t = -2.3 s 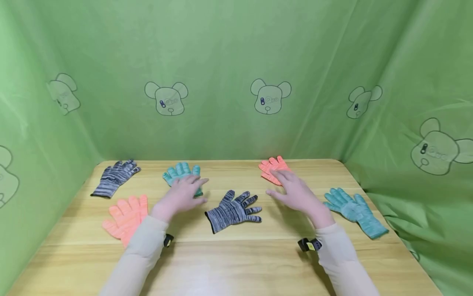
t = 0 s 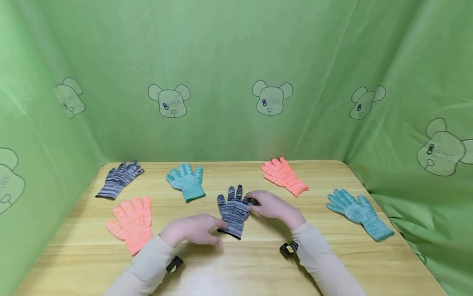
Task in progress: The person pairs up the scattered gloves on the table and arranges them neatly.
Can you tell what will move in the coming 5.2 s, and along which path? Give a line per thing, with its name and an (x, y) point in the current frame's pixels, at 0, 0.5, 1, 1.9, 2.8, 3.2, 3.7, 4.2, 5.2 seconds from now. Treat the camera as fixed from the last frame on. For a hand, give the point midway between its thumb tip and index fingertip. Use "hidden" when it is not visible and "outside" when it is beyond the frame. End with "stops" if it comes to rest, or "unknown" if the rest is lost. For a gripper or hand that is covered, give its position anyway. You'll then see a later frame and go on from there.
left hand: (237, 233) (239, 224) (233, 208) (232, 214) (224, 205) (206, 198) (173, 187) (143, 176) (124, 177)
right hand: (258, 200) (262, 200) (265, 206) (262, 205) (263, 201) (254, 198) (227, 196) (196, 190) (170, 178)

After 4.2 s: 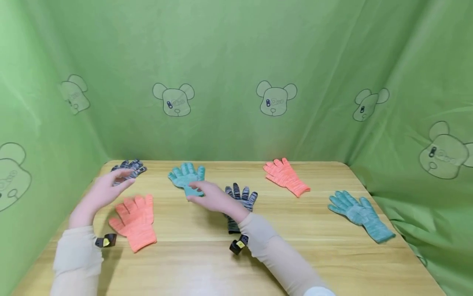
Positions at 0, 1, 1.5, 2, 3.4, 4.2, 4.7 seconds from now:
black and gray striped glove: (126, 173) (126, 173) (122, 176) (127, 177) (142, 175) stops
left hand: (146, 174) (127, 174) (122, 180) (128, 181) (137, 175) stops
right hand: (199, 189) (172, 176) (172, 174) (169, 173) (173, 176) (168, 185) (169, 186)

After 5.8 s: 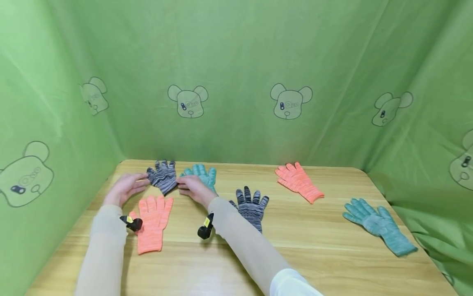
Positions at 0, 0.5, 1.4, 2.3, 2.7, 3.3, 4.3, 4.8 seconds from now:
black and gray striped glove: (164, 178) (164, 178) (169, 177) (192, 176) (202, 175) (226, 182) (246, 197) (248, 200)
left hand: (159, 174) (160, 174) (162, 169) (185, 167) (197, 164) (220, 172) (240, 184) (244, 188)
right hand: (189, 179) (187, 180) (195, 172) (217, 171) (229, 170) (251, 178) (270, 201) (273, 206)

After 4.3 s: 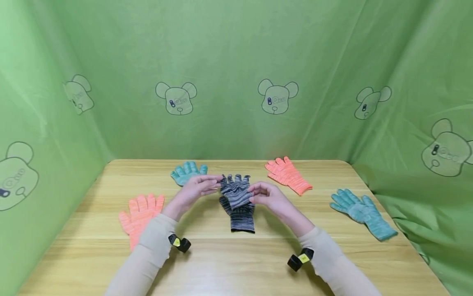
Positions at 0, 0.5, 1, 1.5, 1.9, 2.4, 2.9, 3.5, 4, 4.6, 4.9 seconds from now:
black and gray striped glove: (236, 192) (239, 194) (241, 197) (241, 199) (239, 203) stops
left hand: (230, 179) (234, 182) (236, 184) (235, 186) (233, 187) (228, 185) (226, 182) (227, 183) (227, 189) (230, 195) (233, 197)
right hand: (260, 194) (263, 199) (265, 202) (264, 205) (264, 208) (266, 205) (271, 195) (269, 184) (268, 187) (266, 190) (263, 192)

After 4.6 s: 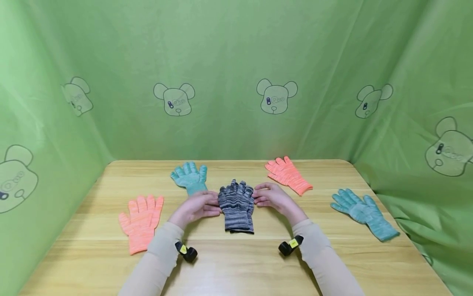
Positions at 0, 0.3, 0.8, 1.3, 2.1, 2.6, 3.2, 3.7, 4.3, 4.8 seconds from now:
right hand: (266, 190) (263, 192) (261, 194) (262, 189) (267, 189) (267, 191) (268, 191) (267, 192) (273, 188) (271, 200)

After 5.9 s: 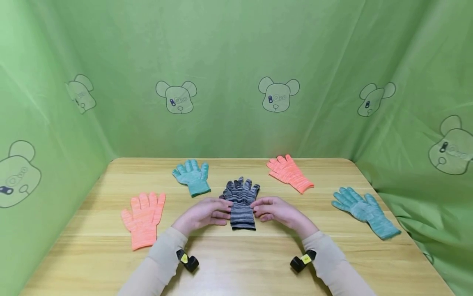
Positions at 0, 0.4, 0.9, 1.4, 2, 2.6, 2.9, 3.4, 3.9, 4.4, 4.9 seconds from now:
left hand: (242, 204) (242, 203) (242, 208) (242, 208) (236, 197) (236, 197) (235, 200) (236, 199) (241, 188) (243, 190) (246, 192)

